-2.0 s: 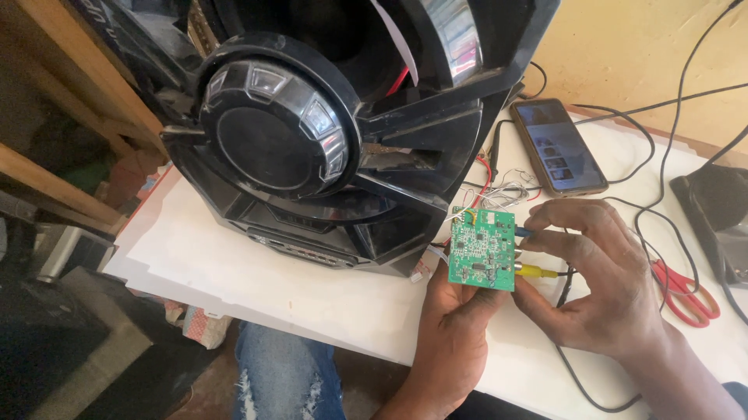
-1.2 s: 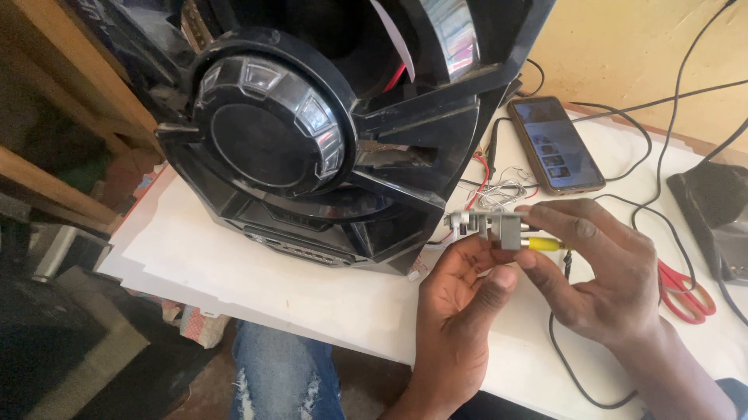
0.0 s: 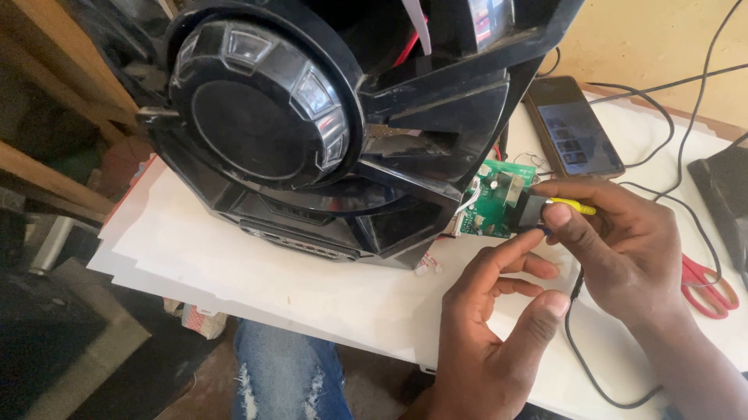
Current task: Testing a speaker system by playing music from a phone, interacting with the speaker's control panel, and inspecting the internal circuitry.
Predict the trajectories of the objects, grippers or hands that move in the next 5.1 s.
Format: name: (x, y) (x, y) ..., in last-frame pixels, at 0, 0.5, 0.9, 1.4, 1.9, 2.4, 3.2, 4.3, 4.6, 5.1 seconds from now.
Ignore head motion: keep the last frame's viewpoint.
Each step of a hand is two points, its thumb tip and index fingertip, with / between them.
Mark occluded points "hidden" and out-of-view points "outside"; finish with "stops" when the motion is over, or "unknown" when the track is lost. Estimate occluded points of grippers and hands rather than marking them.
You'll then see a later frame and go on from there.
green circuit board: (498, 199) (504, 204) (497, 211) (475, 221) (467, 218) (493, 223) (494, 234) stops
RCA audio cable with yellow plug: (573, 207) (567, 214) (558, 229) (522, 229) (524, 223) (541, 269) (545, 257) stops
left hand: (558, 295)/(542, 232) (555, 301)/(474, 199) (558, 302)/(466, 190) (549, 294)/(464, 198) (519, 279)/(484, 242) (496, 264)/(504, 241) (509, 257)/(518, 227) (506, 257)/(510, 211) stops
right hand: (551, 208)/(542, 193) (543, 220)/(539, 197) (532, 234)/(529, 208) (509, 237)/(508, 222) (508, 233)/(510, 221) (524, 267)/(527, 262) (530, 262)/(546, 217) (521, 267)/(547, 212) stops

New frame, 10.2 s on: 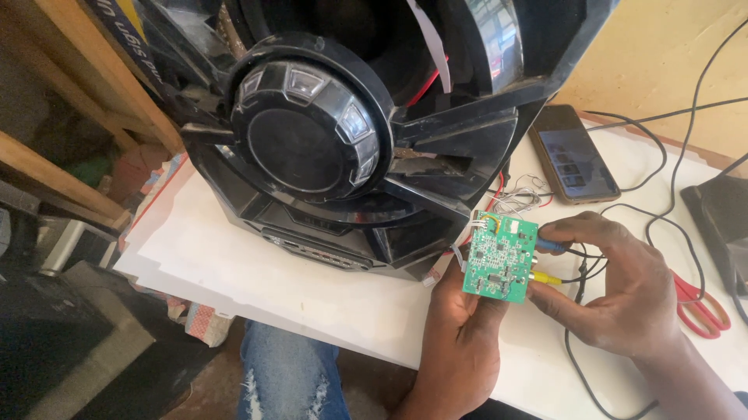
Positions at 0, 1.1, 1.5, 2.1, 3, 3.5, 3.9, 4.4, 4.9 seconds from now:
green circuit board: (500, 257) (499, 259) (497, 259) (501, 256) (498, 254) (495, 238) (491, 236) (498, 239) (502, 237)
RCA audio cable with yellow plug: (547, 279) (546, 278) (545, 278) (551, 279) (554, 275) (555, 263) (552, 258) (551, 265) (556, 269)
left hand: (512, 271)/(514, 225) (516, 272)/(514, 229) (519, 277)/(516, 239) (534, 286)/(522, 239) (527, 281)/(522, 252) (522, 270)/(517, 232) (524, 263)/(517, 228) (533, 263)/(530, 234) (530, 263)/(527, 234)
right hand: (527, 286)/(552, 232) (525, 285)/(549, 235) (522, 284)/(546, 234) (522, 284)/(532, 231) (529, 285)/(546, 220) (546, 270)/(545, 253) (542, 268)/(535, 249) (538, 274)/(533, 253) (557, 278)/(536, 265)

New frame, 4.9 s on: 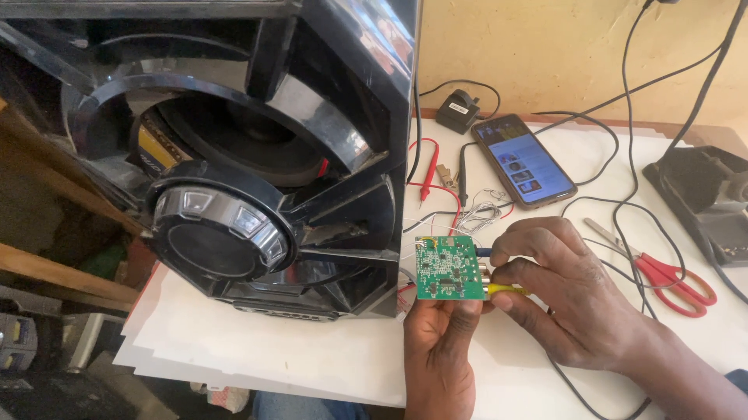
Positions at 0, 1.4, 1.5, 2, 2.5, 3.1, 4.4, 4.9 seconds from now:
RCA audio cable with yellow plug: (506, 289) (509, 284) (506, 285) (506, 285) (508, 284) (519, 292) (502, 290) (490, 287)
left hand: (472, 292)/(476, 258) (468, 295)/(477, 270) (471, 297)/(481, 280) (469, 296)/(485, 264) (470, 294)/(484, 276) (463, 295)/(474, 269) (472, 297)/(481, 286) (467, 296)/(464, 256)
right hand: (504, 300)/(491, 287) (505, 294)/(495, 286) (504, 296)/(489, 291) (495, 298)/(493, 273) (500, 294)/(491, 278) (504, 302)/(504, 289) (485, 301)/(487, 282) (479, 298)/(484, 280)

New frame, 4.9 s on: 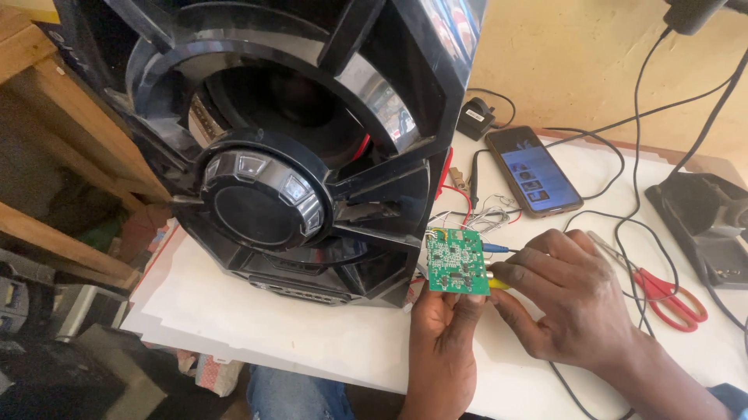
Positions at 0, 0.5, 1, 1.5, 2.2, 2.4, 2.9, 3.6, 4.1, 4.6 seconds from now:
green circuit board: (457, 261) (460, 252) (459, 254) (448, 255) (454, 255) (456, 256) (458, 258) (450, 254) (448, 254) (445, 251)
left hand: (479, 288)/(476, 252) (481, 273)/(478, 245) (482, 277)/(463, 240) (473, 278)/(462, 247) (477, 278)/(459, 239) (477, 277)/(468, 240) (478, 281)/(472, 244) (470, 277)/(457, 237) (470, 279)/(459, 241) (467, 276)/(451, 235)
right hand: (489, 292)/(494, 277) (502, 278)/(502, 273) (501, 277)/(497, 272) (493, 278)/(492, 268) (496, 285)/(492, 274) (499, 282)/(497, 279) (501, 287)/(499, 279) (489, 287)/(492, 274) (488, 285)/(485, 270) (485, 282)/(481, 267)

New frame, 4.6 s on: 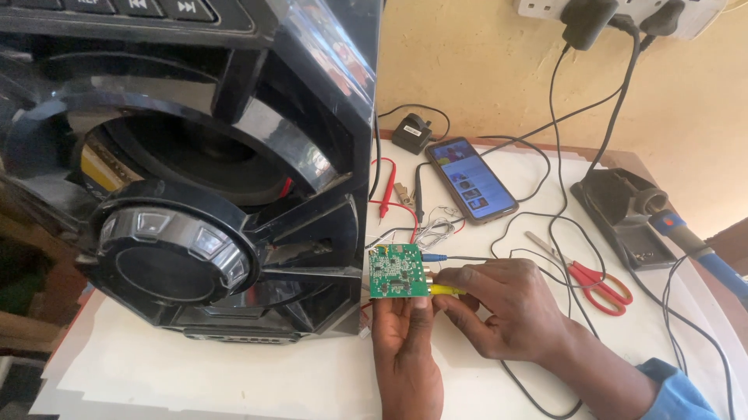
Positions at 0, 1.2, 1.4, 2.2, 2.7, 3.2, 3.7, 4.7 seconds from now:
left hand: (420, 294)/(402, 253) (425, 296)/(414, 258) (426, 297)/(409, 257) (427, 298)/(414, 263) (426, 299)/(414, 262) (427, 299)/(410, 258) (425, 299)/(415, 263) (426, 300)/(418, 261)

